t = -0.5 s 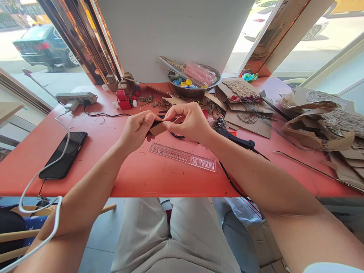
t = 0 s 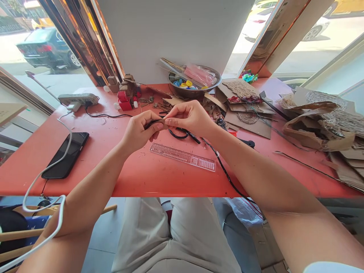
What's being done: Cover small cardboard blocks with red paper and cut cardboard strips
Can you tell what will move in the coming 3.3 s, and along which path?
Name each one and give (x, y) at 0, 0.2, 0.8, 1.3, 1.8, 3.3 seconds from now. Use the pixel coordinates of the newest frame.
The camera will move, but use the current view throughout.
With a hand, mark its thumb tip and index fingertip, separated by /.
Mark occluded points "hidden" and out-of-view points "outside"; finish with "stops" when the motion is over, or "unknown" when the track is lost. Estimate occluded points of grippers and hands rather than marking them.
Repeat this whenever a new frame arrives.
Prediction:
small brown cardboard piece: (158, 124) (158, 125) (157, 125) (155, 137) (156, 135) (155, 133)
left hand: (170, 125)/(160, 126) (169, 125)/(159, 127) (166, 125)/(158, 127) (169, 128)/(157, 128) (166, 127)/(158, 127) (170, 136)/(158, 136)
right hand: (158, 126)/(164, 125) (160, 131)/(166, 125) (156, 128)/(165, 125) (159, 135)/(168, 140) (162, 132)/(172, 138) (159, 132)/(173, 140)

